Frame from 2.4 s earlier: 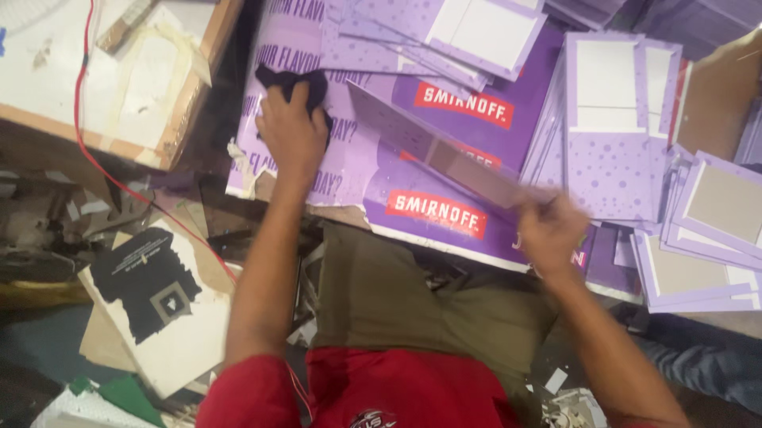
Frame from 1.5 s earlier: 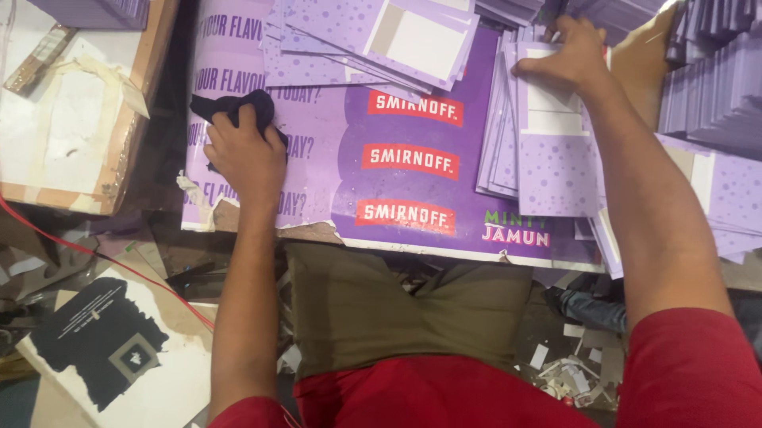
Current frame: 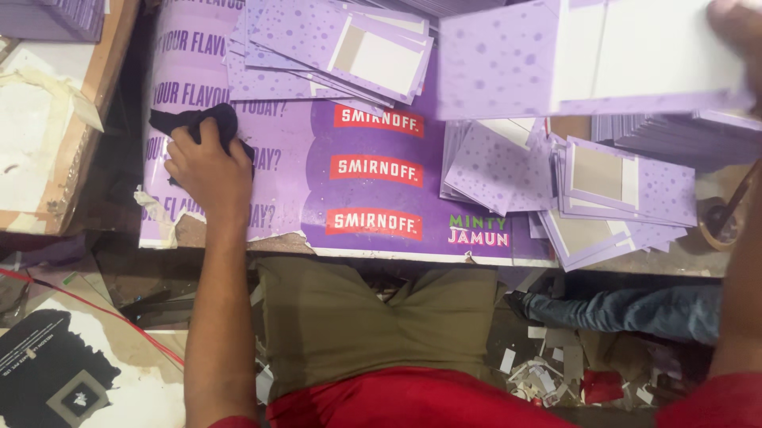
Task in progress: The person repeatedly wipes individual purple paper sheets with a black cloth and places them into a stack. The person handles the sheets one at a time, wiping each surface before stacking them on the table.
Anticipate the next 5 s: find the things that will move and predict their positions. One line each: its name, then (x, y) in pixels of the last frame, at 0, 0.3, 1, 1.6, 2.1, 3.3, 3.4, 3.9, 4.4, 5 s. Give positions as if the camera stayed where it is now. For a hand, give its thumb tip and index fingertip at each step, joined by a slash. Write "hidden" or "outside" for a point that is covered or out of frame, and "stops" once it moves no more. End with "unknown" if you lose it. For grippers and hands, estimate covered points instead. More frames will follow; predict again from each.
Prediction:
black cloth: (198, 125) (225, 141) (178, 158) (374, 204) (175, 149) (194, 125) (194, 123) (193, 123) (190, 124) (407, 166)
purple dotted paper sheet: (589, 59) (398, 190) (325, 219) (310, 227) (361, 178) (345, 41) stops
purple dotted paper sheet: (506, 155) (506, 155) (506, 155) (506, 155) (506, 155) (494, 130) (495, 123) (542, 86) (494, 188) (501, 203)
left hand: (232, 141)/(209, 123) (269, 166)/(245, 151) (224, 190)/(206, 177) (384, 225)/(382, 214) (207, 148)/(185, 132) (225, 140)/(205, 133) (223, 141)/(204, 132) (220, 142)/(202, 132) (219, 142)/(202, 132) (457, 140)/(446, 128)
right hand: (678, 35)/(670, 31) (469, 195)/(467, 192) (402, 261)/(374, 252) (409, 254)/(399, 251) (444, 176)/(451, 177) (510, 110)/(545, 62) (512, 107)/(552, 60) (618, 66)/(614, 53) (559, 152)/(545, 129) (543, 199)/(505, 187)

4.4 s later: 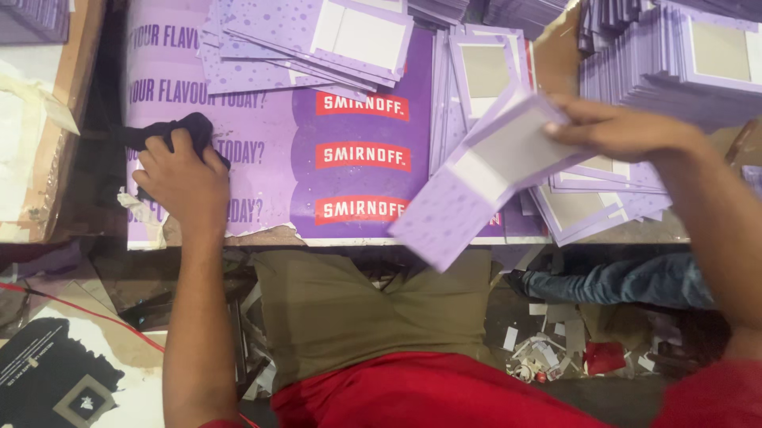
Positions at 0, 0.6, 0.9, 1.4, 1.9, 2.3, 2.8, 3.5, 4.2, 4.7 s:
black cloth: (176, 136) (399, 163) (402, 128) (304, 28) (363, 192) (303, 183) (311, 174) (321, 163) (210, 118) (200, 102)
purple dotted paper sheet: (488, 178) (498, 192) (596, 297) (452, 191) (301, 217) (307, 237) (310, 200) (313, 200) (314, 50) (321, 61)
purple dotted paper sheet: hidden (448, 203) (454, 159) (522, 145) (522, 145) (522, 145) (522, 145) (522, 145) (522, 145) (533, 138)
left hand: (208, 152)/(189, 142) (448, 133)/(436, 122) (449, 100)/(440, 93) (327, 14)/(290, 0) (381, 224)/(373, 199) (315, 188)/(307, 180) unknown
right hand: (550, 138)/(535, 116) (538, 186)/(500, 177) (651, 287)/(607, 258) (523, 248)/(518, 235) (406, 247)/(387, 234) (407, 249)/(383, 235) (417, 226)/(406, 207) (408, 223)/(400, 214) (437, 54)/(447, 40) (516, 126)/(511, 58)

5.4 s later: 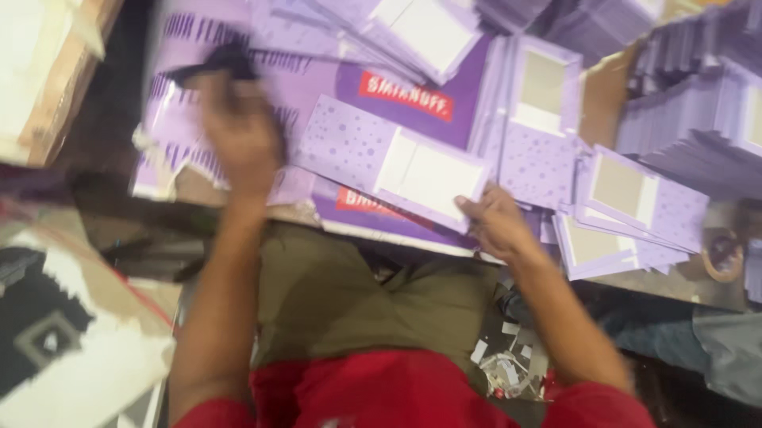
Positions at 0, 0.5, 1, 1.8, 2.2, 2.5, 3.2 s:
black cloth: (226, 69) (306, 121) (285, 128) (248, 139) (252, 134) (180, 127) (205, 112)
purple dotted paper sheet: (393, 163) (368, 172) (353, 202) (354, 195) (348, 187) (400, 79) (385, 8)
left hand: (256, 97)/(253, 80) (348, 134)/(345, 110) unknown
right hand: (461, 195)/(461, 185) (422, 215)/(420, 208) (442, 218)/(430, 198) (440, 223)/(425, 201) (443, 217)/(428, 193) (468, 133)/(471, 131) (527, 104)/(546, 35)

